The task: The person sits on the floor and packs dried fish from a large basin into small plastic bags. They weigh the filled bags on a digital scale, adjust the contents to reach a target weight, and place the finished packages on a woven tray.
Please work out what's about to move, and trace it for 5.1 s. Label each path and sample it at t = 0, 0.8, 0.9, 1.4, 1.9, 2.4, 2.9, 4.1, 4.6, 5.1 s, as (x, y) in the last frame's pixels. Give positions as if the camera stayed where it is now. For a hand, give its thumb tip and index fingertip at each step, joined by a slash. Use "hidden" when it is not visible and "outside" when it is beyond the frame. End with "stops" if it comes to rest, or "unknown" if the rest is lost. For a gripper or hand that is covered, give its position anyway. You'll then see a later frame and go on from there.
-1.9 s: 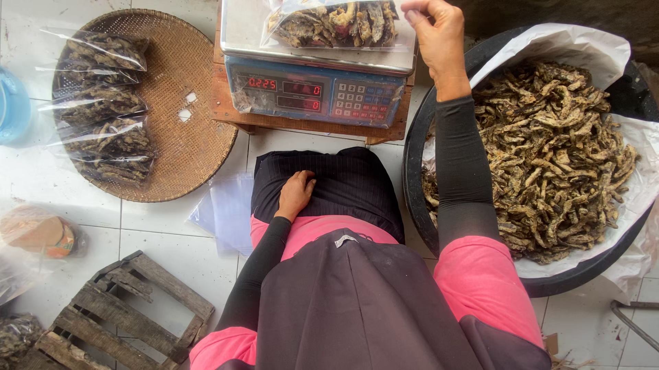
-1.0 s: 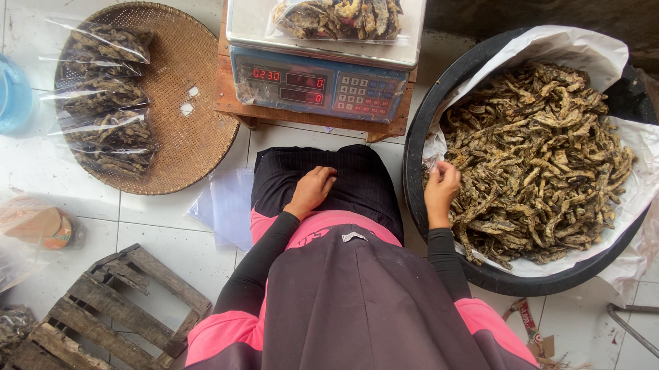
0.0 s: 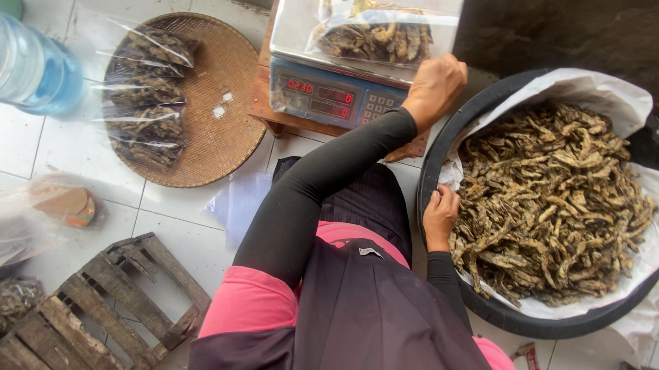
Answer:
filled clear bag of dried fish: (376, 39) (264, 71) (247, 75) (157, 101) (170, 167) (163, 155) (165, 169) (158, 160) stops
left hand: (448, 69)/(439, 73) outside unknown
right hand: (436, 192)/(440, 185) (437, 192)/(440, 186) (437, 191)/(441, 186) (434, 188)/(438, 184) (440, 183)/(444, 180) (442, 179)/(445, 177) (442, 174)/(446, 173) (432, 180)/(435, 177) (430, 181)/(433, 180) (426, 180)/(433, 174)

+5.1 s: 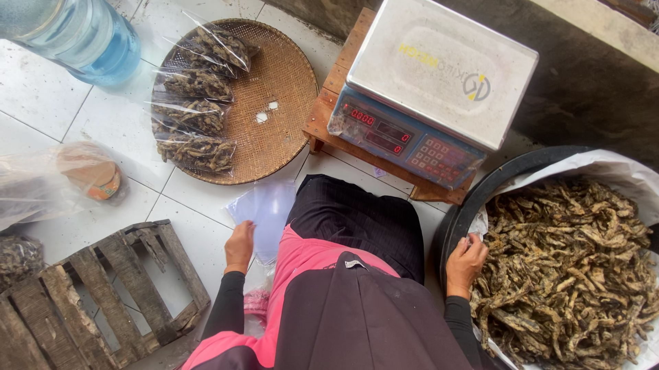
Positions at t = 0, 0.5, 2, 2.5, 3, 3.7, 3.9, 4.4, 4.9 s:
clear plastic bag: (263, 216) (391, 219) (474, 240) (474, 245) (452, 241) (453, 243) (449, 245) (451, 238) (446, 248)
slatted wooden crate: (103, 301) (103, 301) (89, 343) (98, 341) (117, 350) (117, 350) (117, 350) (114, 350) (158, 335)
pink plastic bundle: (256, 306) (256, 306) (256, 306) (256, 306) (261, 365) outside hidden hidden hidden
left hand: (254, 224)/(251, 222) (389, 244)/(387, 236) (182, 303)/(164, 303) (191, 318)/(152, 327) (287, 342)/(258, 342) (298, 339)/(282, 326) (276, 326)/(258, 322) (198, 308)/(160, 316) (246, 337)/(212, 327)
right hand: (463, 239)/(471, 234) (407, 236)/(412, 220) (524, 219)/(536, 213) (520, 218)/(526, 212) (490, 207)/(493, 200) (485, 214)/(487, 210) (484, 214)/(485, 211) (494, 219)/(494, 216) (486, 222)/(486, 220)

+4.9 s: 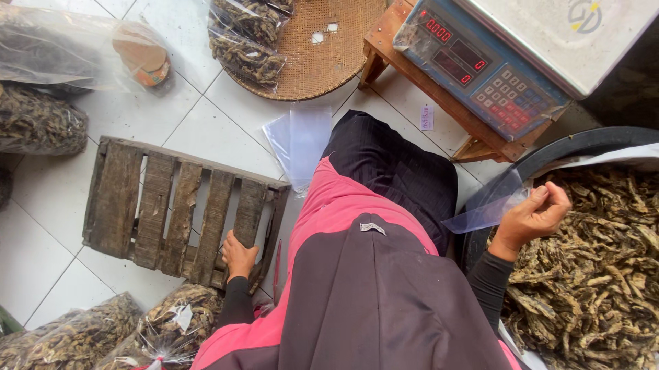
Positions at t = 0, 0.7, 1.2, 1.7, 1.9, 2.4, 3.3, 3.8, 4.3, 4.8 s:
clear plastic bag: (489, 206) (491, 210) (512, 203) (524, 176) (528, 186) (514, 201) (610, 259) (583, 279) (559, 297) (534, 315)
slatted wooden crate: (183, 214) (208, 201) (212, 201) (230, 219) (233, 223) (227, 216) (229, 181) (255, 144) (260, 144) hidden
left hand: (259, 245)/(230, 227) (268, 270)/(250, 241) (272, 274)/(253, 249) (308, 286)/(297, 265) (301, 281)/(295, 265) (249, 197)/(243, 163) (234, 164)/(196, 129) (257, 159)/(226, 127) (264, 150)/(257, 130) (373, 160)/(378, 152)
right hand: (548, 187)/(548, 185) (549, 190)/(550, 187) (574, 172)/(575, 170) (581, 146)/(583, 144) (584, 147)/(585, 144) (578, 197)/(579, 195) outside/(635, 286) unknown

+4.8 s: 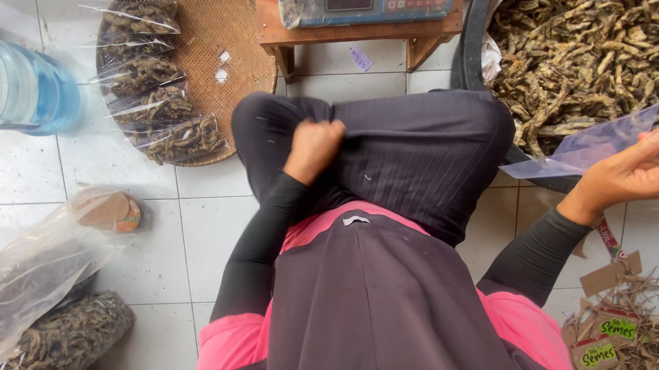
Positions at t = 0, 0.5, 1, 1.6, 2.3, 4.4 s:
clear plastic bag: (582, 149) (563, 175) (558, 172) (597, 60) (584, 28) (529, 20)
clear plastic bag: hidden hidden hidden hidden outside (259, 167)
left hand: (340, 146)/(338, 138) (373, 171)/(377, 163) (380, 185)/(381, 176) (408, 39)/(417, 11) outside (251, 170)/(241, 176)
right hand: (658, 141)/(642, 138) (649, 169)/(650, 163) (643, 173)/(644, 166) outside outside outside

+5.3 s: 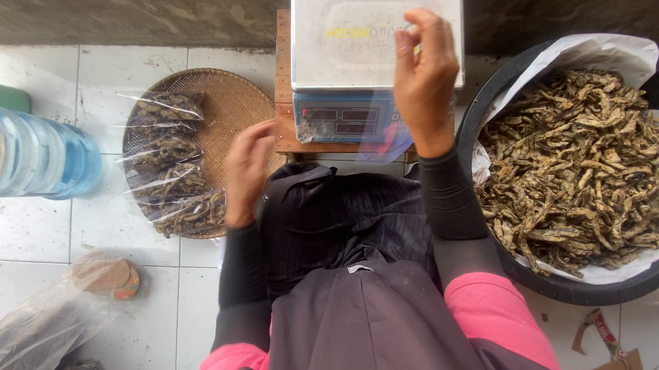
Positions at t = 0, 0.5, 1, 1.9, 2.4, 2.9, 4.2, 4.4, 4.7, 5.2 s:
clear plastic bag: (389, 128) (404, 123) (402, 119) (380, 158) (415, 133) (440, 148) (355, 89) (328, 77) (317, 76) (303, 73)
left hand: (266, 145)/(266, 130) (392, 121)/(390, 125) (430, 131)/(393, 134) (429, 176)/(421, 174) (430, 209)/(432, 204) (430, 222)/(429, 221) (325, 63)/(307, 29) (293, 43)/(291, 14) (275, 41)/(294, 20) (244, 28)/(297, 15)
right hand: (400, 29)/(404, 17) (444, 31)/(452, 20) (450, 84)/(457, 74) (435, 204)/(423, 194) (411, 187)/(404, 162) (428, 168)/(450, 140) (376, 142)/(365, 119) (445, 163)/(441, 149) (570, 127)/(581, 121) (543, 118)/(555, 96)

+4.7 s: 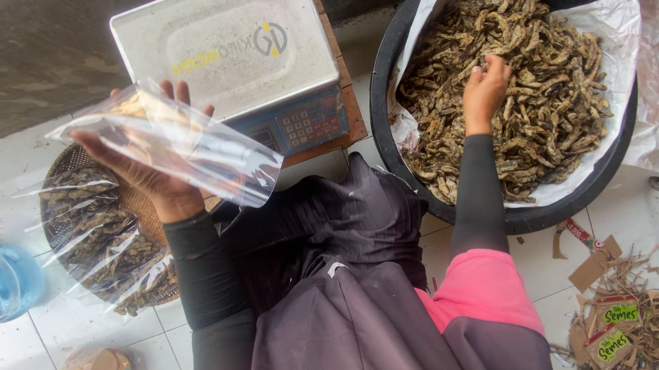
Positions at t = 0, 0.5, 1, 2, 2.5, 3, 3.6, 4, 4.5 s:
clear plastic bag: (175, 142) (166, 137) (186, 131) (222, 163) (203, 156) (201, 152) (208, 148) (239, 146) (239, 177)
piece of dried fish: hidden (460, 30) (482, 41) (231, 168) (193, 145) (179, 131) (185, 130) (208, 129) (216, 151)
piece of dried fish: hidden hidden hidden hidden hidden hidden (441, 43) (410, 147) (293, 171)
left hand: (89, 145)/(121, 91) (60, 132)/(129, 76) (98, 126)/(142, 90) (148, 174)/(181, 120) (116, 179)/(168, 109) (114, 170)/(168, 101) (126, 167)/(170, 99) (151, 171)/(172, 107) (158, 214)/(164, 120)
right hand: (473, 63)/(481, 53) (453, 53)/(456, 26) (480, 42)/(493, 34) (295, 226)/(282, 215) (460, 97)/(467, 88) (427, 53)/(422, 42) (431, 51)/(434, 46) (416, 156)/(430, 145) (330, 200)/(311, 185)

